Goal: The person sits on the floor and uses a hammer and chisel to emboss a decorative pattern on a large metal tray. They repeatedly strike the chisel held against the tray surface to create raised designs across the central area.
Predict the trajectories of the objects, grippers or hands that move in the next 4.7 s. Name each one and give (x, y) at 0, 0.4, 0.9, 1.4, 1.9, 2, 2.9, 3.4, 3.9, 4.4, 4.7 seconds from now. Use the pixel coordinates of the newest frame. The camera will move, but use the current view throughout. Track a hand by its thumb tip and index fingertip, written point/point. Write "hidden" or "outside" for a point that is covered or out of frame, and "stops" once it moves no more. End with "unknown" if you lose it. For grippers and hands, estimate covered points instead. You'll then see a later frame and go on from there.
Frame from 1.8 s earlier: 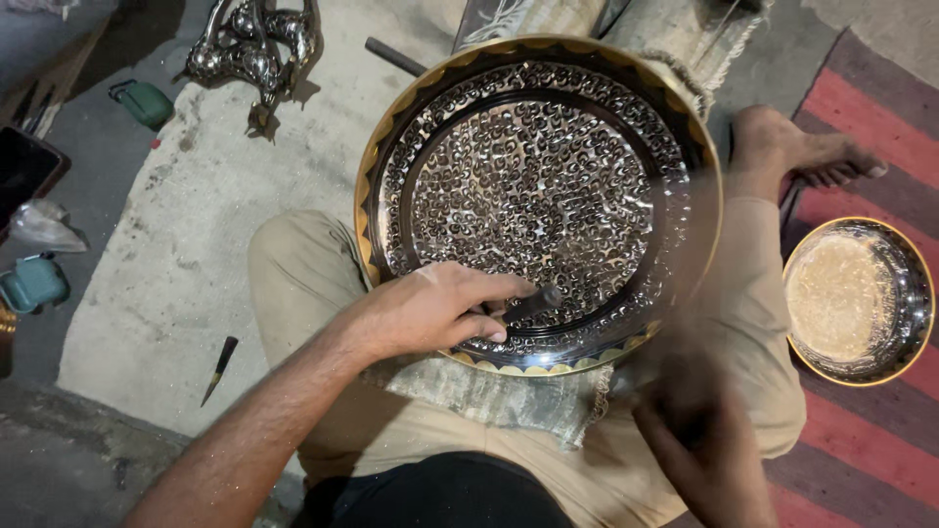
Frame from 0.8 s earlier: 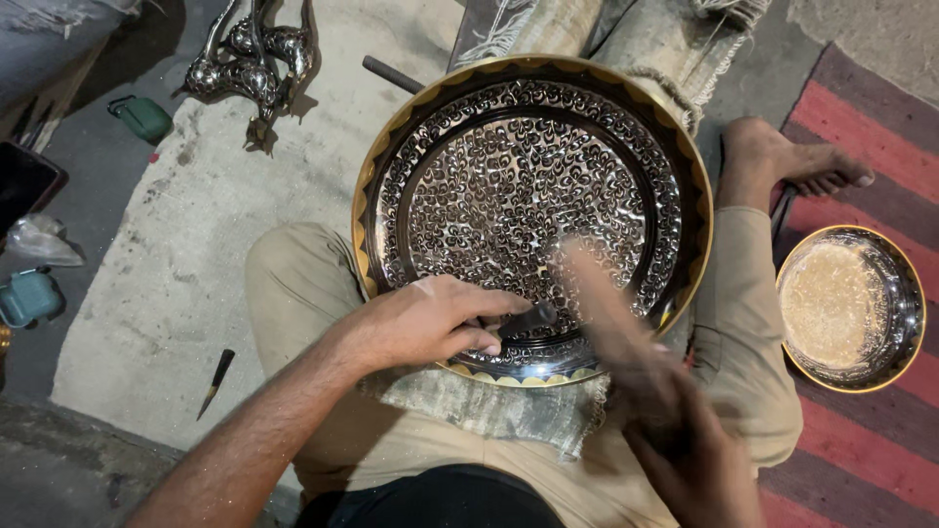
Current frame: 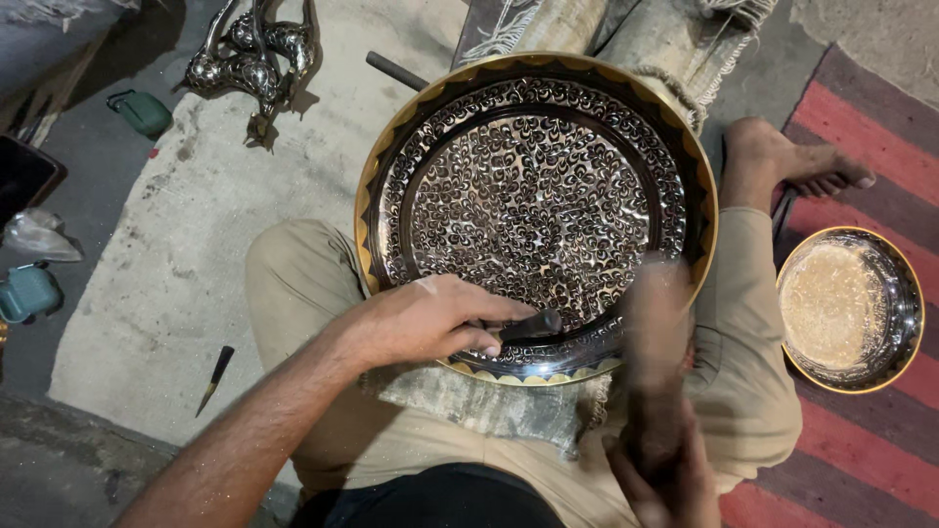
wooden mallet stick: (656, 364) (677, 367) (617, 376) (646, 387) (639, 361) (638, 366) (610, 375) (729, 247) (689, 337) (755, 342) (631, 331)
dark metal chisel with round head: (530, 327) (530, 329) (530, 333) (521, 311) (524, 324) (524, 324) (525, 332) (488, 279) (534, 324) (546, 321) (543, 323)
left hand: (503, 353)/(534, 311) (502, 353)/(539, 315) (493, 351)/(537, 318) (492, 342)/(524, 294) (494, 353)/(525, 310) (495, 352)/(527, 311) (493, 353)/(530, 317) (477, 326)/(490, 276) (514, 360)/(539, 307) (523, 353)/(547, 305) (522, 353)/(545, 303)
right hand: (612, 442)/(678, 389) (617, 439)/(683, 395) (604, 460)/(652, 407) (630, 469)/(686, 410) (611, 455)/(680, 388) (609, 451)/(658, 386) (617, 453)/(643, 399) (639, 344)/(688, 313) (617, 416)/(665, 388) (650, 400)/(677, 419) (655, 406)/(674, 369)

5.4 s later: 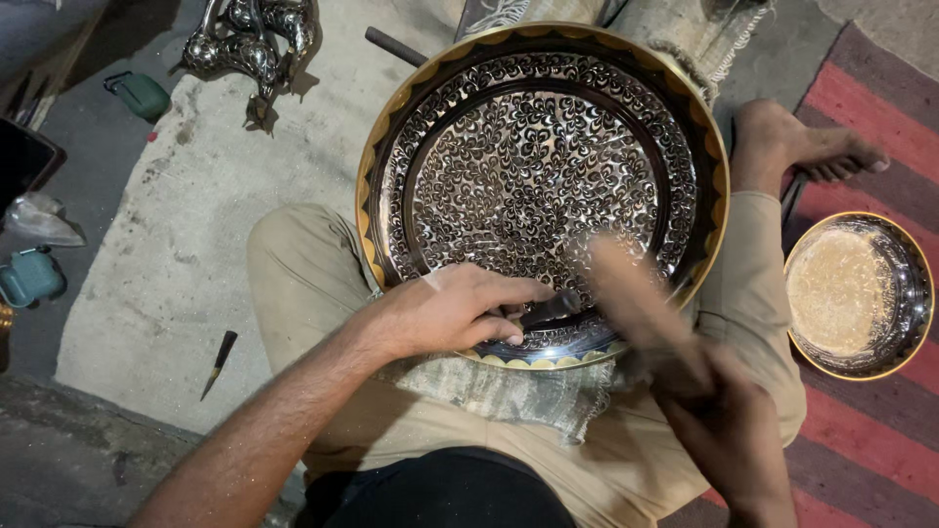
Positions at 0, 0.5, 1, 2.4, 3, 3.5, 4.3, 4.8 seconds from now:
wooden mallet stick: (650, 318) (678, 326) (711, 351) (706, 335) (674, 313) (693, 335) (729, 358) (609, 345)
dark metal chisel with round head: (549, 309) (549, 313) (549, 319) (543, 312) (543, 309) (543, 313) (542, 319) (533, 321)
left hand: (525, 339)/(556, 292) (523, 341)/(554, 297) (521, 345)/(558, 304) (514, 342)/(541, 291) (513, 338)/(543, 292) (517, 339)/(550, 296) (511, 340)/(548, 305) (504, 337)/(546, 308)
right hand: (662, 397)/(673, 367) (646, 405)/(665, 378) (640, 409)/(674, 376) (642, 418)/(708, 382) (634, 417)/(666, 366) (628, 416)/(671, 370) (624, 420)/(669, 396) (609, 427)/(646, 380)

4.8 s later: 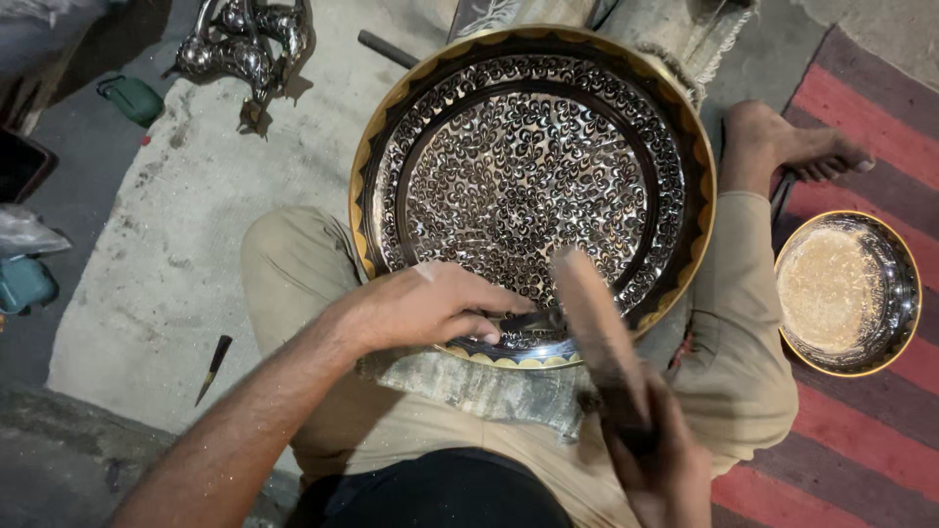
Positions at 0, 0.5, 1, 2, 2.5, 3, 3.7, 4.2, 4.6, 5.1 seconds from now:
wooden mallet stick: (605, 345) (629, 331) (635, 284) (628, 302) (605, 293) (615, 301) (653, 310) (721, 254) (640, 277) (630, 298)
dark metal chisel with round head: (528, 321) (521, 295) (517, 279) (535, 296) (529, 297) (528, 300) (523, 297) (529, 292) stops
left hand: (499, 338)/(541, 308) (505, 318)/(536, 283) (500, 320)/(517, 269) (523, 325)/(543, 274) (522, 327)/(520, 294) (524, 328)/(532, 286) (509, 325)/(531, 280) stops
right hand: (605, 427)/(642, 379) (623, 418)/(659, 370) (591, 369)/(628, 337) (671, 380)/(694, 340) (673, 367)/(680, 312) (671, 370)/(690, 333) (678, 383)/(716, 338) (643, 354)/(687, 295) (656, 361)/(686, 309) (665, 380)/(693, 331)

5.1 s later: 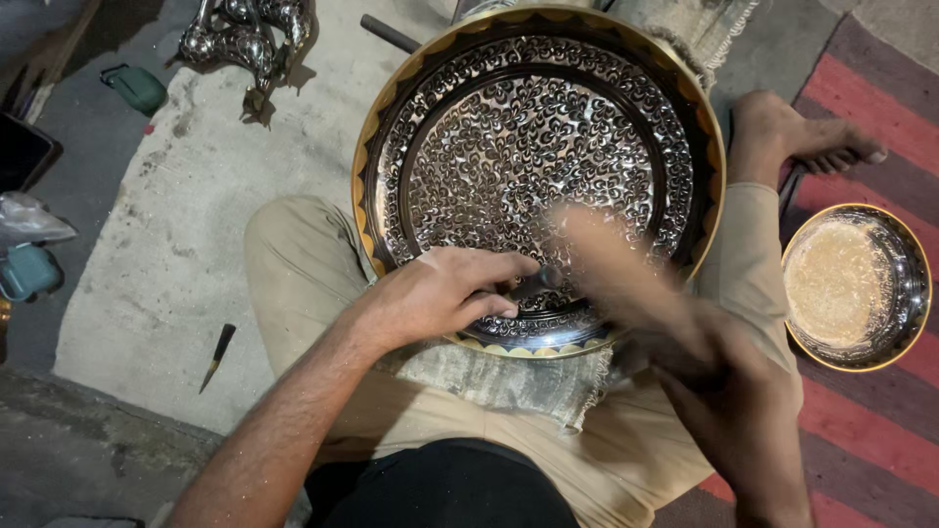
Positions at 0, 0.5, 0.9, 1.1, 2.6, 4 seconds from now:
wooden mallet stick: (634, 290) (636, 312) (624, 316) (648, 323) (606, 300) (664, 299)
right hand: (668, 373)/(697, 324) (650, 392)/(683, 346) (656, 392)/(691, 344) (650, 399)/(691, 351) (645, 396)/(675, 340) (630, 393)/(688, 331)

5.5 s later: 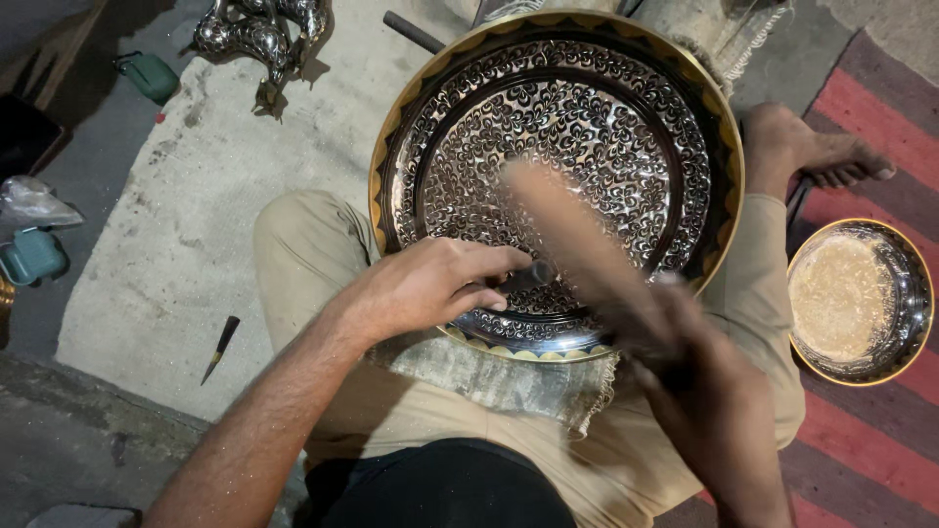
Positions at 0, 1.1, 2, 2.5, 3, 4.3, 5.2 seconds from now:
wooden mallet stick: (591, 264) (612, 301) (712, 238) (585, 277) (703, 254) (581, 266) (585, 275)
right hand: (630, 366)/(665, 289) (660, 394)/(686, 331) (622, 356)/(665, 314) (636, 375)/(654, 306) (626, 367)/(670, 326) (635, 374)/(659, 293) (629, 379)/(652, 309)

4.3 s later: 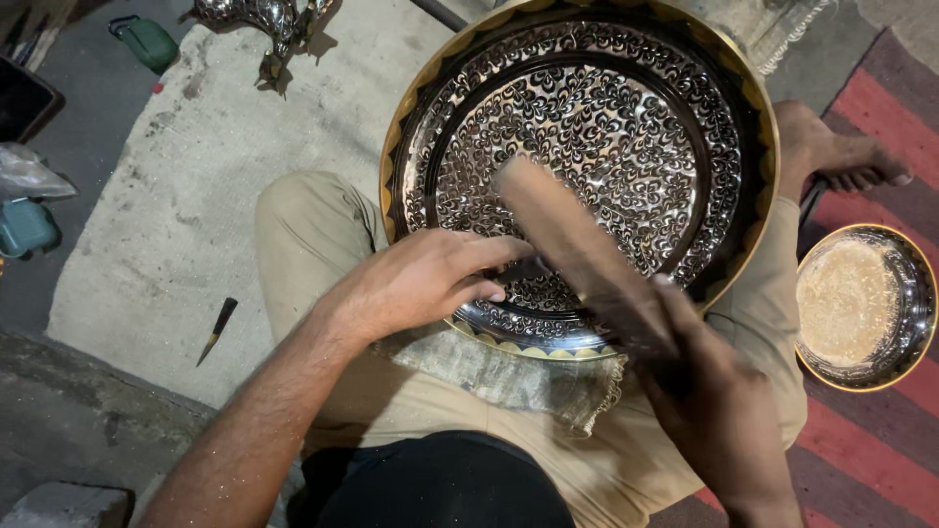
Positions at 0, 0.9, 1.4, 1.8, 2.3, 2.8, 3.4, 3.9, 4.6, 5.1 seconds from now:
wooden mallet stick: (587, 261) (590, 270) (728, 255) (762, 262) (659, 317) (713, 269) (677, 257) (771, 270) (708, 337) (716, 274)
dark metal chisel with round head: (524, 270) (527, 273) (537, 273) (532, 273) (558, 288) (557, 283) (556, 286) (557, 289) (540, 282) (542, 276)
left hand: (507, 296)/(532, 248) (507, 304)/(544, 257) (506, 304)/(542, 263) (501, 301)/(538, 260) (539, 327)/(565, 273) (532, 315)/(557, 268) (533, 316)/(560, 267) (532, 318)/(562, 271) (513, 317)/(546, 263) (524, 318)/(550, 255)
right hand: (635, 371)/(665, 291) (630, 376)/(656, 307) (633, 360)/(691, 335) (627, 386)/(687, 325) (625, 413)/(676, 345) (658, 372)/(706, 335) (658, 386)/(688, 346) (677, 370)/(739, 330) (632, 427)/(686, 379) (650, 383)/(711, 322)

